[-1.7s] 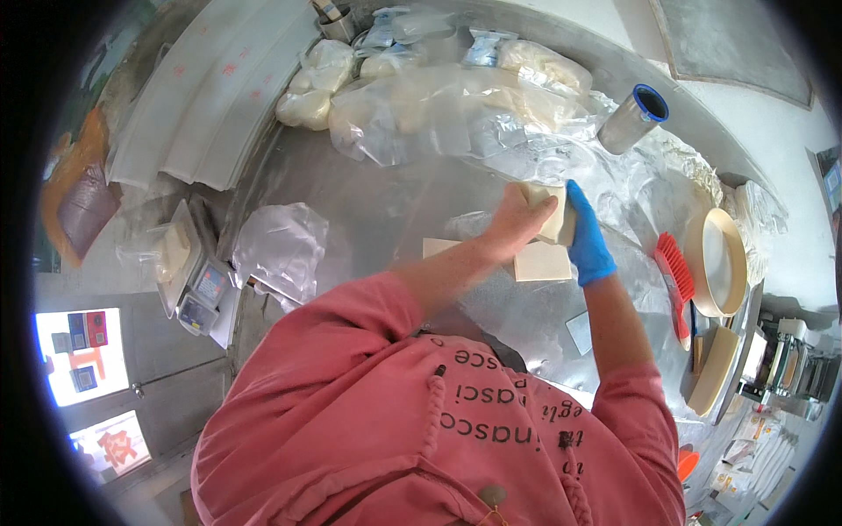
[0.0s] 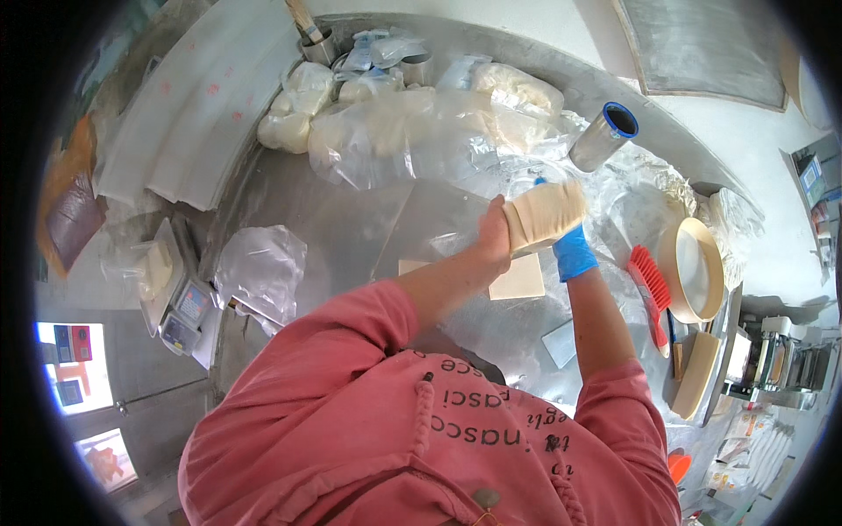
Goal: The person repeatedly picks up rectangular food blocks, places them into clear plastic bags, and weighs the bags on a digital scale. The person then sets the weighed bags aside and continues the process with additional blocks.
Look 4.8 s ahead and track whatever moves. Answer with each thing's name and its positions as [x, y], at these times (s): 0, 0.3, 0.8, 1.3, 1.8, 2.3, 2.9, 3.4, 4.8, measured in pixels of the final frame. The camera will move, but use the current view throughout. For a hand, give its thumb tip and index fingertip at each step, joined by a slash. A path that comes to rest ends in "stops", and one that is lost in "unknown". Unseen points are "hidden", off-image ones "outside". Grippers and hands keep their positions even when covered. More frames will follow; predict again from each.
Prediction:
stack of square dough wrappers: [543, 217] [546, 222] [561, 241] [576, 254] [535, 292] [531, 265] [576, 268] [574, 270] [350, 294]
left hand: [506, 198]/[518, 200] [502, 201]/[528, 209] [522, 218]/[527, 228] [525, 215]/[546, 237] [525, 210]/[558, 243] [530, 248]/[528, 249] [577, 256]/[569, 254] [519, 223]/[535, 245] [299, 270]/[332, 266]
right hand: [537, 205]/[536, 194] [547, 211]/[542, 199] [553, 226]/[566, 215] [569, 245]/[575, 225] [531, 249]/[547, 244] [578, 257]/[536, 250] [588, 257]/[587, 253] [570, 260]/[576, 249] [357, 269]/[348, 258]

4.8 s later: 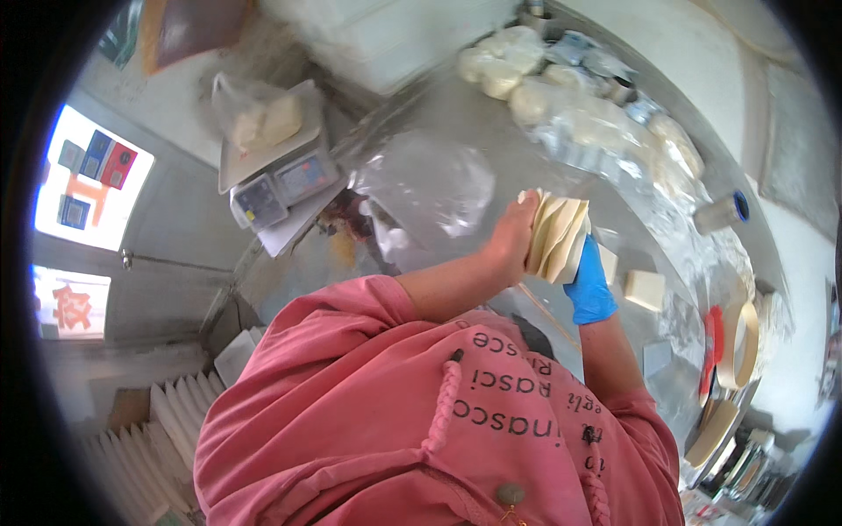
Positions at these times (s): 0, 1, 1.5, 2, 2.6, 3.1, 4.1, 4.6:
stack of square dough wrappers: [556, 238] [447, 165] [457, 186] [449, 187] [465, 194] [465, 191] [466, 193] [455, 187]
clear plastic bag: [428, 187] [406, 174] [421, 187] [444, 193] [451, 191] [447, 187] [442, 188] [441, 178]
left hand: [528, 192]/[549, 205] [412, 161]/[419, 161] [436, 166]/[438, 175] [413, 143]/[429, 173] [459, 171]/[463, 184] [455, 194]/[457, 198] [446, 199]/[451, 200] [455, 205]/[469, 187]
right hand: [578, 219]/[560, 207] [458, 146]/[450, 152] [452, 170]/[465, 172] [456, 171]/[454, 175] [447, 193]/[455, 195] [464, 197]/[466, 204] [476, 198]/[477, 199] [466, 191]/[474, 189]

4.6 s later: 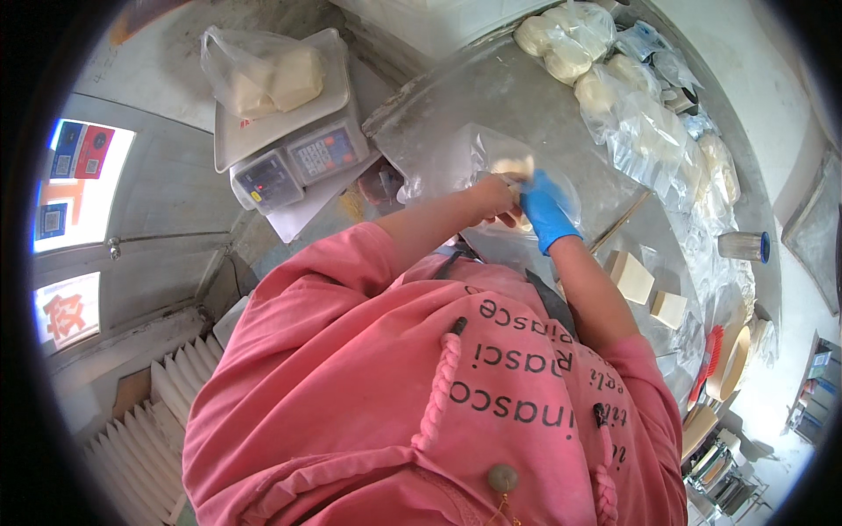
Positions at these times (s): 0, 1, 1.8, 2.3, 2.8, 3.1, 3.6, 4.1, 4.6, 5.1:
stack of square dough wrappers: [513, 184] [523, 193] [526, 200] stops
stack of square dough wrappers: [631, 277] [631, 277] [633, 281] [689, 300] [698, 282] [711, 281] [716, 280] [731, 310] [722, 288] [719, 288]
clear plastic bag: [500, 174] [503, 189] [515, 204] stops
left hand: [514, 208]/[527, 186] [503, 199]/[501, 190] [636, 277]/[622, 273] [686, 286]/[674, 275] [688, 236]/[702, 260] [699, 239]/[703, 260] [700, 245]/[699, 252] [718, 248]/[720, 277] [715, 263]/[712, 261] [674, 238]/[674, 253]
right hand: [524, 191]/[531, 186] [539, 195]/[548, 186] [624, 275]/[620, 270] [690, 285]/[678, 274] [707, 253]/[699, 259] [705, 259]/[699, 256] [717, 261]/[712, 254] [740, 278]/[736, 280] [712, 297]/[692, 273] [723, 263]/[713, 257]

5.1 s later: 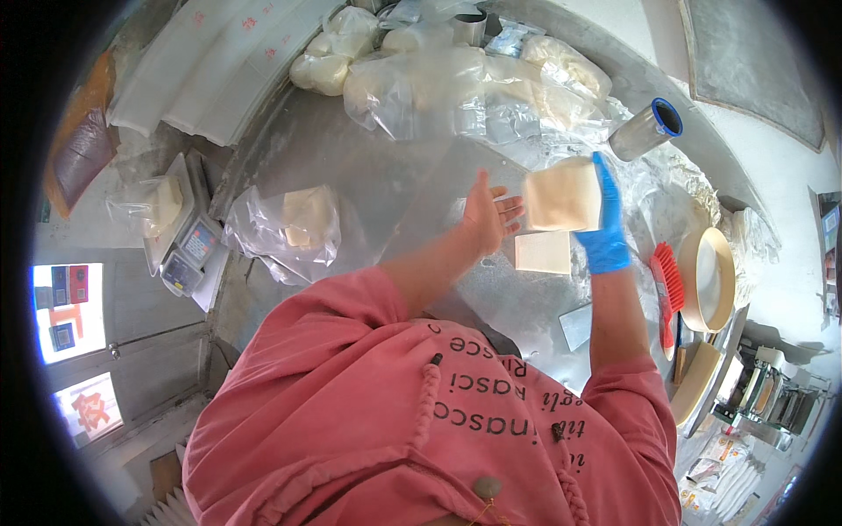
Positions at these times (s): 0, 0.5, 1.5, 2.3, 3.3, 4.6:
stack of square dough wrappers: [563, 196] [542, 207] [401, 294] [270, 225] [289, 216] [283, 218]
clear plastic bag: [286, 230] [286, 230] [286, 230] [301, 206] [276, 220] [276, 220]
left hand: [488, 170]/[519, 186] [509, 172]/[544, 183] [370, 240]/[419, 253] [261, 219]/[272, 213] [262, 218]/[281, 207] [405, 252]/[413, 249]
right hand: [567, 162]/[555, 163] [545, 176]/[541, 177] [376, 257]/[398, 244] [301, 229]/[304, 220] [276, 200]/[280, 196] [492, 217]/[495, 207]

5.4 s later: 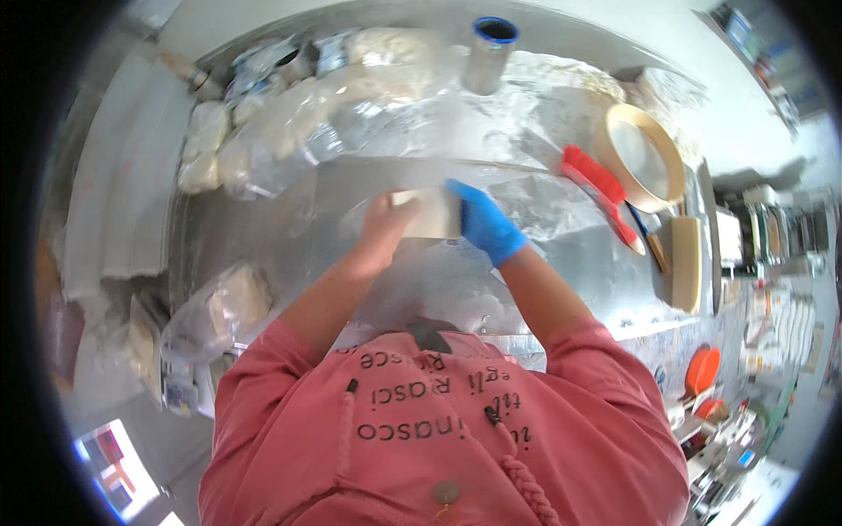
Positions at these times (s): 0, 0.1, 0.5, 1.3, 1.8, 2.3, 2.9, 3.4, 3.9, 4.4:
stack of square dough wrappers: [428, 214] [433, 212] [409, 207] [427, 203] [423, 179] [426, 207] [296, 280] [256, 295] [257, 294] [230, 309]
left hand: [418, 197]/[413, 193] [407, 184]/[417, 188] [368, 174]/[411, 176] [383, 136]/[434, 164] [367, 162]/[412, 154] [367, 174]/[419, 162] [222, 249]/[271, 244] [223, 317]/[235, 310] [226, 333]/[221, 328] [166, 330]/[171, 331]
right hand: [448, 184]/[430, 191] [421, 180]/[425, 180] [388, 183]/[403, 176] [389, 157]/[410, 152] [458, 173]/[434, 171] [401, 165]/[404, 169] [225, 262]/[239, 257] [220, 302]/[223, 295] [228, 295]/[226, 282] [261, 292]/[261, 276]

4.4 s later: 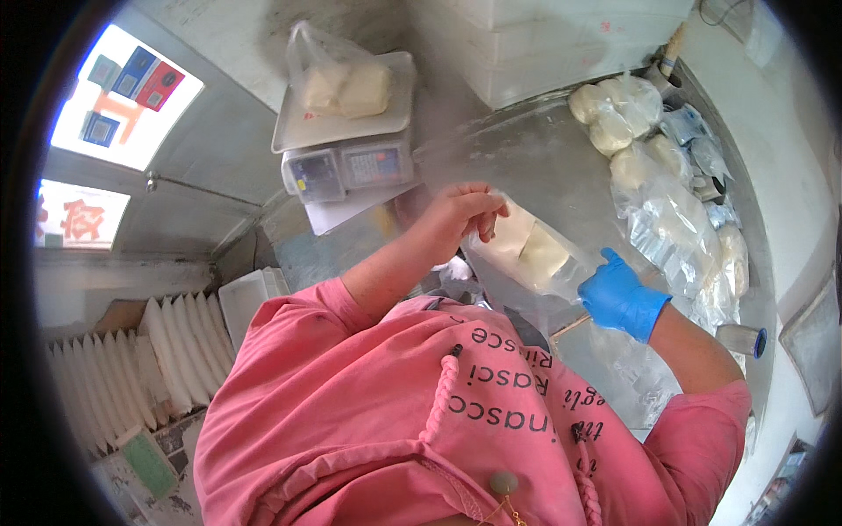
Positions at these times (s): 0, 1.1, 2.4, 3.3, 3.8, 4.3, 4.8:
stack of square dough wrappers: [543, 256] [579, 150] stops
stack of square dough wrappers: [507, 234] [552, 116] stops
clear plastic bag: [526, 247] [567, 133] stops
clear plastic bag: [660, 221] [657, 220] [550, 235] [559, 258] [484, 232] [525, 236] [334, 159]
plastic bag of dough wrappers: [343, 87] [343, 87] [343, 87] [343, 87] [343, 87] [343, 87] [325, 88]
left hand: [497, 197]/[501, 207] [631, 211]/[626, 211] [548, 217]/[588, 199] [521, 288]/[522, 287] [510, 254]/[511, 248] [528, 229]/[525, 226] [274, 46]/[275, 48]
right hand: [585, 304]/[595, 294] [637, 242]/[646, 236] [564, 256]/[565, 258] [573, 208]/[575, 207] [531, 274]/[536, 245] [555, 225]/[550, 222] [292, 67]/[289, 70]

